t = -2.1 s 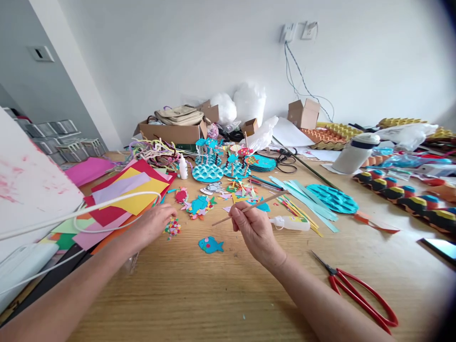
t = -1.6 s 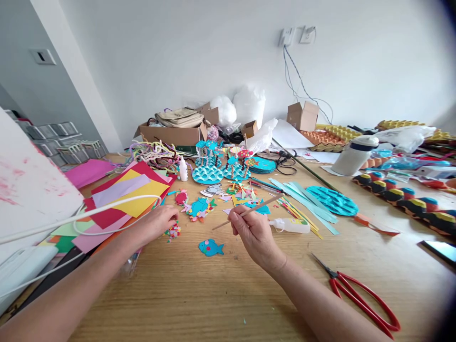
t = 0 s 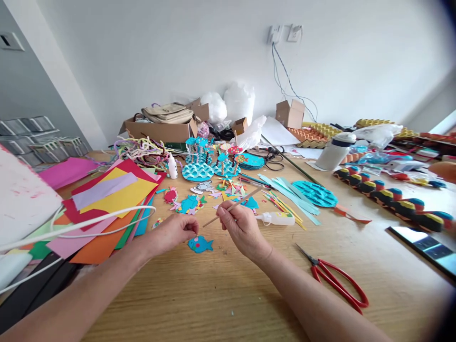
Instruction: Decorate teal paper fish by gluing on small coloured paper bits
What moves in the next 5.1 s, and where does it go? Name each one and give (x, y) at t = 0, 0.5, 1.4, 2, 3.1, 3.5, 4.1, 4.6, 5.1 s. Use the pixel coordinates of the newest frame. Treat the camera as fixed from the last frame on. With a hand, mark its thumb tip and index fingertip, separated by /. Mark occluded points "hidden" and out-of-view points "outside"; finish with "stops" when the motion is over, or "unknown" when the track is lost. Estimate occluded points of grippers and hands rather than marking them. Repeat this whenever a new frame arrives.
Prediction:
thin wooden stick: (232, 206) (234, 204) (229, 209) (221, 216) (221, 217) (220, 217) (222, 216) (221, 216) (241, 203)
left hand: (196, 235)/(195, 237) (198, 239)/(202, 245) (193, 236)/(195, 239) (183, 269)/(197, 260) (203, 277)/(211, 251) (204, 277)/(211, 251) (203, 277)/(211, 251) (203, 277)/(211, 253) (169, 237)/(185, 223)
right hand: (220, 208)/(220, 221) (222, 206)/(223, 217) (217, 211)/(219, 222) (210, 219)/(214, 230) (211, 219)/(214, 230) (210, 220)/(211, 230) (210, 221)/(211, 231) (207, 224)/(209, 234) (225, 206)/(223, 219)

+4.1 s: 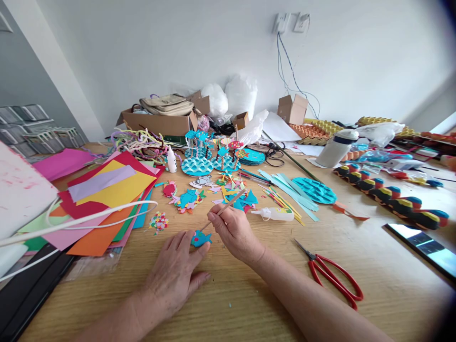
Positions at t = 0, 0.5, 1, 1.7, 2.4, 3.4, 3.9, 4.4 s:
thin wooden stick: (222, 211) (221, 211) (242, 197) (237, 200) (237, 200) stops
left hand: (202, 270)/(209, 245) (201, 270)/(209, 246) (168, 231)/(184, 217) (154, 215)/(158, 219) (156, 213)/(159, 219) stops
right hand: (209, 215)/(210, 225) (206, 218)/(208, 229) (225, 200)/(223, 213) (223, 201)/(224, 217) (223, 202)/(223, 217) (221, 203)/(221, 214) stops

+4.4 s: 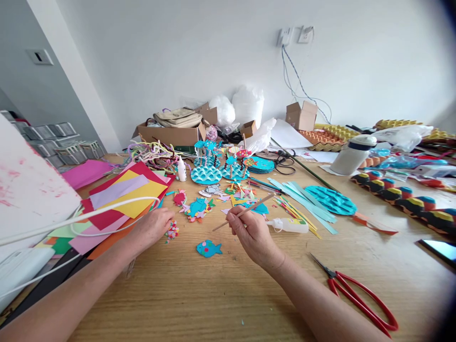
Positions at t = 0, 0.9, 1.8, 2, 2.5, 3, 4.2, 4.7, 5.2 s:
thin wooden stick: (244, 212) (245, 211) (188, 207) (187, 207) (190, 208) (212, 200) (247, 213) (229, 224) (222, 227)
left hand: (169, 219)/(170, 227) (178, 220)/(177, 224) (188, 226)/(185, 226) (187, 224)/(186, 225) (187, 222)/(190, 222) (195, 226)/(197, 232) (207, 248)/(206, 258) (189, 258)/(202, 264) (186, 266)/(205, 264)
right hand: (229, 215)/(232, 228) (231, 212)/(232, 226) (189, 225)/(189, 227) (191, 224)/(192, 228) (194, 223)/(195, 227) (208, 207)/(208, 219) (237, 213)/(232, 226) (218, 232)/(220, 241) (212, 236)/(213, 242)

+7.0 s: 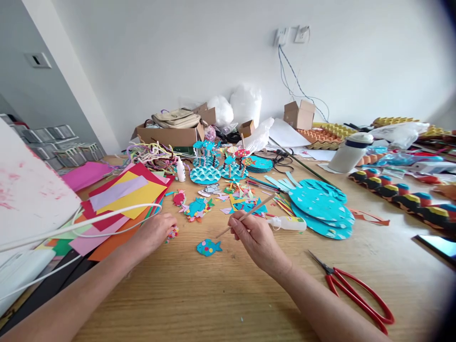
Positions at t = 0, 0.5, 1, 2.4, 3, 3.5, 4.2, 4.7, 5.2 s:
thin wooden stick: (245, 217) (244, 216) (243, 217) (243, 219) (237, 226) (232, 230) (233, 228) (228, 231) (248, 217)
left hand: (173, 226)/(175, 231) (171, 225)/(175, 231) (171, 223)/(175, 230) (204, 249)/(206, 258) (197, 256)/(206, 262) (193, 264)/(207, 261) (193, 265)/(208, 262) (192, 266)/(209, 263) (172, 228)/(186, 221)
right hand: (232, 220)/(232, 232) (231, 220)/(233, 235) (230, 221)/(232, 235) (231, 222)/(233, 233) (222, 234)/(224, 247) (218, 238)/(219, 249) (219, 234)/(220, 246) (217, 238)/(217, 248) (232, 220)/(232, 233)

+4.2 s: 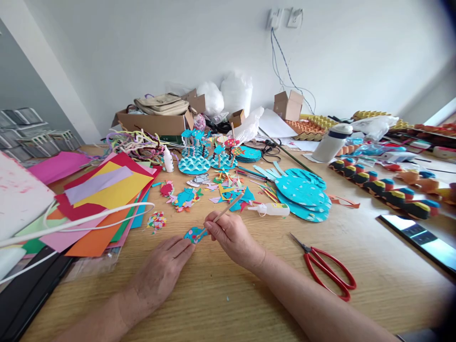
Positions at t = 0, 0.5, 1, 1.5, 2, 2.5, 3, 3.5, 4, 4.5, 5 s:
thin wooden stick: (220, 216) (215, 219) (235, 205) (236, 203) (237, 203) (237, 203) (235, 205) (235, 204) (235, 205) (234, 204) (213, 204)
left hand: (181, 254)/(196, 249) (180, 255)/(197, 250) (159, 218)/(174, 211) (155, 211)/(160, 214) (158, 213)/(162, 216) (160, 213)/(161, 217) (159, 213)/(161, 216) (160, 210)/(159, 213) (166, 212)/(170, 215) (187, 222)/(188, 223) (204, 219)/(201, 216)
right hand: (206, 222)/(207, 233) (204, 227)/(204, 236) (220, 208)/(219, 220) (221, 207)/(222, 220) (221, 207)/(223, 221) (221, 208)/(222, 220) (221, 208)/(222, 222) (221, 208)/(222, 222) (221, 209)/(223, 222) (220, 208)/(221, 221) (211, 215)/(210, 220)

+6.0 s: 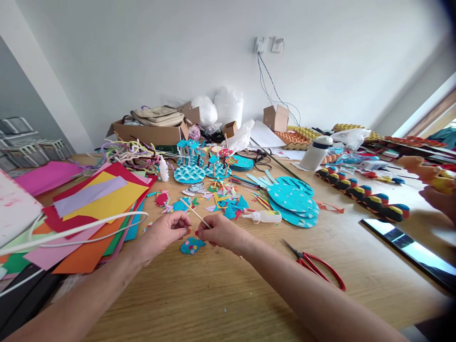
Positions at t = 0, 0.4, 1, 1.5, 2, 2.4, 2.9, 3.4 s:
thin wooden stick: (202, 219) (193, 228) (192, 228) (195, 218) (221, 214) (219, 219) (217, 225) (222, 224)
left hand: (191, 231)/(191, 228) (175, 244)/(180, 246) (170, 251)/(183, 257) (171, 251)/(183, 257) (169, 253)/(184, 256) (167, 254)/(183, 253) (166, 256)/(183, 257) (166, 256)/(182, 257)
right hand: (200, 235)/(199, 238) (200, 244)/(199, 244) (201, 243)/(201, 244) (200, 231)/(202, 235) (209, 211)/(212, 226) (204, 225)/(209, 237) (201, 230)/(206, 242) (203, 229)/(207, 240)

